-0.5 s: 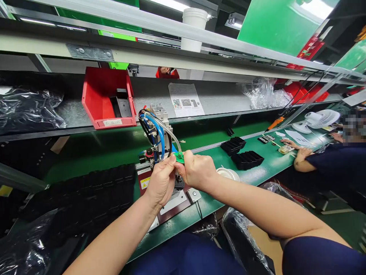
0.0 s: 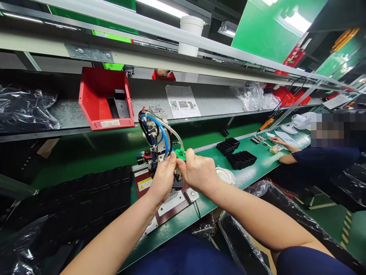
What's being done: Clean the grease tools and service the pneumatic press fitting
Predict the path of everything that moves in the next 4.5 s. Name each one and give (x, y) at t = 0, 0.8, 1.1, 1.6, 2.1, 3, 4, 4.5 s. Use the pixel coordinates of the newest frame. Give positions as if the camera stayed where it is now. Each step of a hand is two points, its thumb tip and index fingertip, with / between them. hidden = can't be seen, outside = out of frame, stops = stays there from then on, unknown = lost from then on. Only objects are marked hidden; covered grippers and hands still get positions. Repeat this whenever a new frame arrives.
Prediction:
grease hose fitting with green valve handle: (181, 154) (174, 157) (174, 158) (184, 155) (186, 153) (186, 155) (185, 152) (189, 150)
left hand: (176, 153)/(182, 165) (180, 163)/(183, 171) (184, 172)/(187, 164) (190, 160)/(193, 164) (188, 160)/(192, 165) (193, 162)/(195, 169) (188, 156)/(193, 156) (194, 153)/(193, 155)
right hand: (176, 158)/(187, 160) (186, 157)/(180, 154) (186, 153)/(195, 162) (191, 155)/(195, 160) (191, 156)/(197, 158) (173, 165)/(193, 162) (178, 154)/(189, 156) unknown

